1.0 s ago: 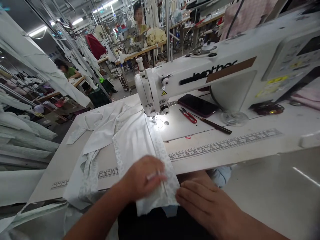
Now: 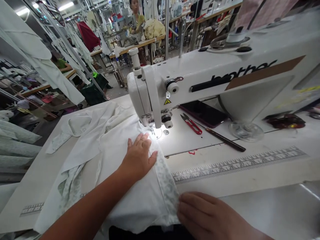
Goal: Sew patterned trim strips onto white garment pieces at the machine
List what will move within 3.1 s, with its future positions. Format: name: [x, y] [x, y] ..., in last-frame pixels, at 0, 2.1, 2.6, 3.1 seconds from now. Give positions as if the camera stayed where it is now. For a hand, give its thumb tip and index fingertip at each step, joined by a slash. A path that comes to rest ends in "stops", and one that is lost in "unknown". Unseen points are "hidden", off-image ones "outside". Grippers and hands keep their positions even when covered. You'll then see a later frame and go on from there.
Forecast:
white garment piece with patterned trim: [120, 167] [106, 124] [107, 126] [96, 137]
left hand: [154, 152]/[151, 146] [146, 132]/[145, 137] [147, 132]/[144, 139] [141, 125]/[143, 119]

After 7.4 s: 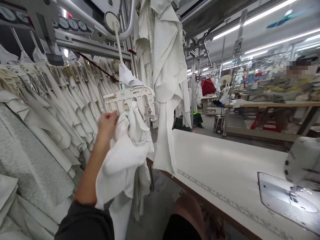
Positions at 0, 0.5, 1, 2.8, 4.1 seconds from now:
white garment piece with patterned trim: [122, 160] [163, 155] [163, 155] hidden hidden
white garment piece with patterned trim: hidden [120, 146] outside outside [270, 229]
left hand: [113, 109]/[111, 116] [97, 82]/[101, 87] [296, 228]/outside [267, 190]/[271, 180] [297, 222]/[294, 219]

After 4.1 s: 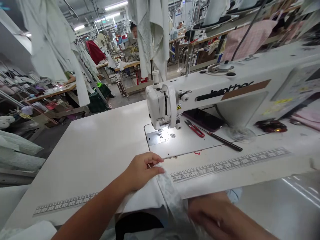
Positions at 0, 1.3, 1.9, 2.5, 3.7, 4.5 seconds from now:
white garment piece with patterned trim: [158, 200] [159, 188] [160, 186] [161, 174] [162, 174] [160, 180]
left hand: [164, 171]/[163, 164] [161, 146]/[158, 150] [160, 148]/[165, 147] [157, 140]/[161, 142] [158, 140]/[161, 141] [150, 149]/[155, 145]

